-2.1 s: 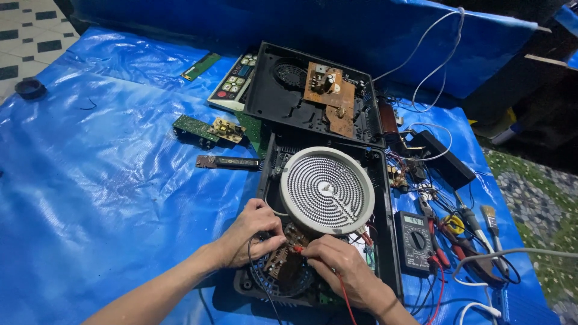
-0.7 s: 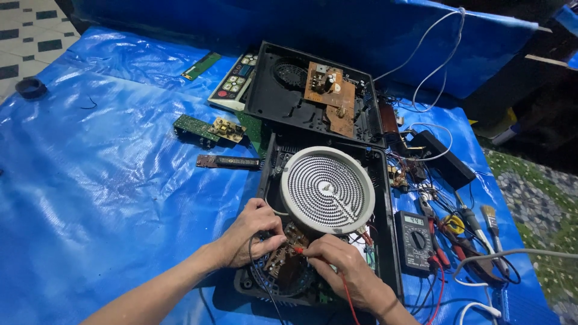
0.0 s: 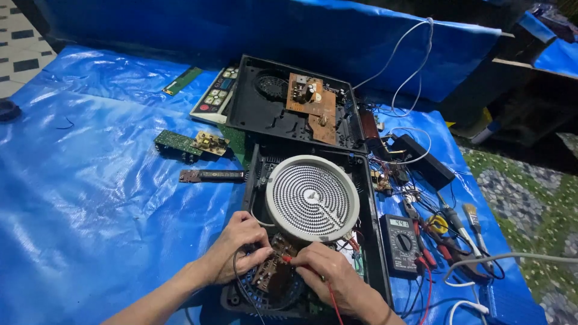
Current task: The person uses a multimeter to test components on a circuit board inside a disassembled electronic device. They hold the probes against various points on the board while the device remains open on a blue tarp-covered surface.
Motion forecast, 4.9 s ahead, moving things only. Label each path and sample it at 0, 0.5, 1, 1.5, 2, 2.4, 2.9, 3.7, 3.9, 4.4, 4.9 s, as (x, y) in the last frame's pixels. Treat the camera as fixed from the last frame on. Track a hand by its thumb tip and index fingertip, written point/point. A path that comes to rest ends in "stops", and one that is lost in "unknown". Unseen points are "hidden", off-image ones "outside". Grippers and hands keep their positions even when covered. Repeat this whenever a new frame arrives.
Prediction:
black multimeter probe: (250, 248) (250, 248) (243, 243) (247, 249) (247, 249) (247, 248) (247, 249) (240, 240) stops
left hand: (273, 250)/(264, 255) (273, 249)/(263, 255) (265, 247)/(256, 252) (270, 251)/(260, 255) (270, 251)/(260, 256) (269, 251)/(260, 255) (270, 250)/(258, 254) (263, 241)/(257, 243) (265, 248)/(259, 249) stops

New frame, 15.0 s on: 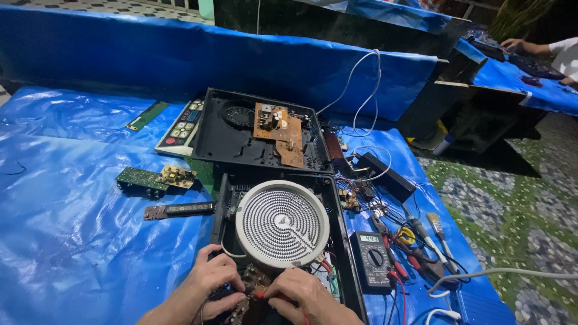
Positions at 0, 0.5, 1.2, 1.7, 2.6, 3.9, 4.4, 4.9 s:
red multimeter probe: (264, 295) (264, 294) (264, 296) (263, 298) (264, 299) (265, 297) (271, 284) (269, 280)
black multimeter probe: (220, 292) (220, 290) (220, 290) (220, 291) (220, 291) (219, 288) (215, 281) (215, 280)
left hand: (247, 294)/(241, 294) (247, 290)/(240, 293) (246, 289)/(239, 292) (245, 289)/(241, 292) (246, 290)/(240, 293) (245, 289)/(238, 291) (239, 281)/(232, 278) (238, 280)/(233, 278)
right hand: (269, 300)/(265, 298) (268, 298)/(264, 297) (269, 301)/(266, 301) (267, 301)/(266, 303) (270, 303)/(268, 304) (270, 299)/(268, 297) (273, 292)/(269, 284) (271, 290)/(267, 282)

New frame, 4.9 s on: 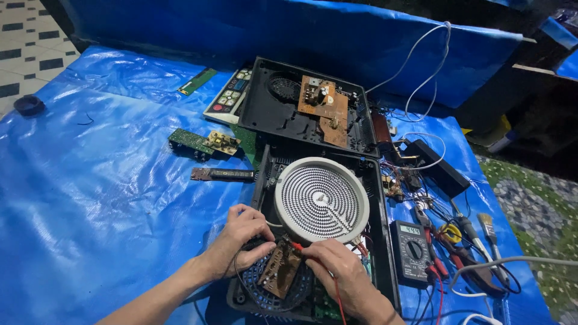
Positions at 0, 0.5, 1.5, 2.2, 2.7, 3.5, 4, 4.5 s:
red multimeter probe: (305, 252) (304, 251) (304, 251) (309, 256) (305, 264) (305, 264) (309, 261) (303, 264)
black multimeter probe: (254, 243) (254, 243) (254, 241) (253, 243) (254, 247) (258, 254) (252, 247) (253, 250)
left hand: (275, 247)/(271, 244) (274, 246)/(269, 245) (273, 243)/(268, 244) (274, 242)/(268, 244) (278, 249)/(272, 250) (280, 258)/(278, 255) (277, 248)/(269, 251) (276, 256)/(270, 256)
right hand: (306, 261)/(303, 253) (308, 262)/(303, 251) (309, 260)/(304, 251) (307, 264)/(304, 253) (304, 267)/(302, 264) (301, 270)/(296, 261) (306, 265)/(302, 259) (300, 270)/(296, 263)

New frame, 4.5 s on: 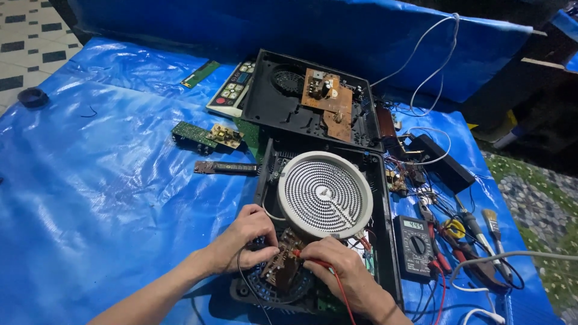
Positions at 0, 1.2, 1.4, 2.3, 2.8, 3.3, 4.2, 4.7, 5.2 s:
red multimeter probe: (307, 257) (302, 261) (302, 261) (302, 259) (302, 259) (302, 259) (302, 262) (301, 266) (297, 266)
black multimeter probe: (256, 244) (257, 245) (257, 245) (258, 245) (258, 245) (258, 244) (253, 243) (251, 245) (248, 259)
left hand: (280, 249)/(273, 250) (278, 250)/(272, 251) (277, 249)/(272, 251) (279, 250)/(272, 251) (279, 250)/(271, 251) (279, 250)/(272, 251) (276, 253)/(268, 252) (272, 254)/(265, 255) (272, 261)/(266, 265)
right hand: (304, 264)/(299, 257) (301, 268)/(297, 261) (302, 266)/(297, 260) (303, 269)/(297, 262) (302, 269)/(296, 261) (302, 270)/(296, 261) (302, 270)/(295, 263) (300, 273)/(297, 267) (298, 279)/(286, 272)

